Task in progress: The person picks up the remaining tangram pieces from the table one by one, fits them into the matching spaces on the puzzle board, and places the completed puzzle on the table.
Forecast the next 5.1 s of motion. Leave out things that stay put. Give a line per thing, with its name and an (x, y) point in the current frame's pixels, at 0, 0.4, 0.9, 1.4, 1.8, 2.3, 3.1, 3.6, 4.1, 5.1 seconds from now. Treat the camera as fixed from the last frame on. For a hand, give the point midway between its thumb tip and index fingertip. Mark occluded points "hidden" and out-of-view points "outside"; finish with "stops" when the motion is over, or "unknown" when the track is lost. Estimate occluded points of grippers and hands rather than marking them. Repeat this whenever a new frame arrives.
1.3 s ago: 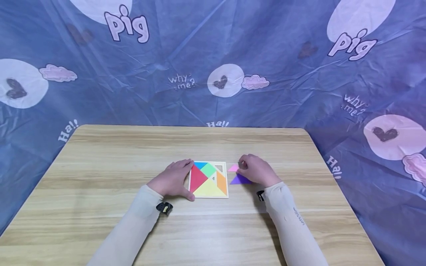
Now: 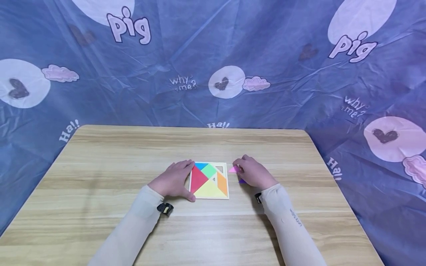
small pink triangle tangram piece: (234, 170) (234, 170) (235, 170) (237, 168) (238, 169) (239, 169) (239, 168) (238, 166) (236, 165) (221, 173)
right hand: (239, 170) (240, 170) (240, 168) (241, 171) (241, 174) (244, 169) (244, 169) (242, 164) (241, 161) (229, 170)

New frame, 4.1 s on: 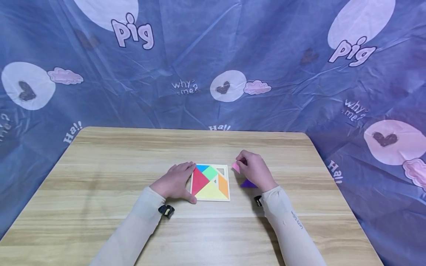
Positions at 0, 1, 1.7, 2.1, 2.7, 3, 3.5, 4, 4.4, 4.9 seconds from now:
small pink triangle tangram piece: (236, 167) (221, 175) (217, 179) stops
right hand: (241, 163) (229, 172) (225, 176) (224, 177) (223, 179) (222, 181) (221, 183) (222, 180) (237, 171) (246, 177)

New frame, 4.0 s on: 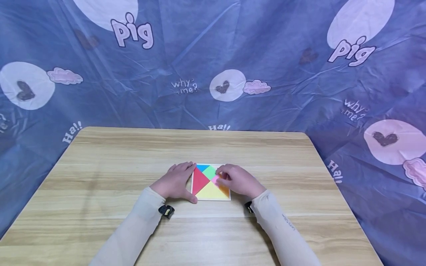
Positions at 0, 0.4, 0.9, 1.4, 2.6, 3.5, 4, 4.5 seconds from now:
purple triangle tangram piece: (254, 186) (254, 186) (254, 186) (246, 179) (245, 179) (242, 171) stops
right hand: (221, 179) (235, 170) (245, 176) (250, 183) (251, 184) (248, 175) stops

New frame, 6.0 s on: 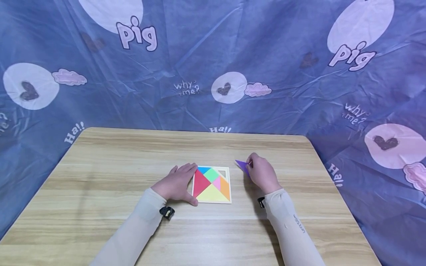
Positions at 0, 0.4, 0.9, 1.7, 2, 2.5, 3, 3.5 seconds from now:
purple triangle tangram piece: (244, 166) (242, 161) (237, 157) (224, 171) stops
right hand: (252, 165) (251, 161) (245, 157) (230, 169) (229, 171) (229, 169) (228, 174) (228, 175)

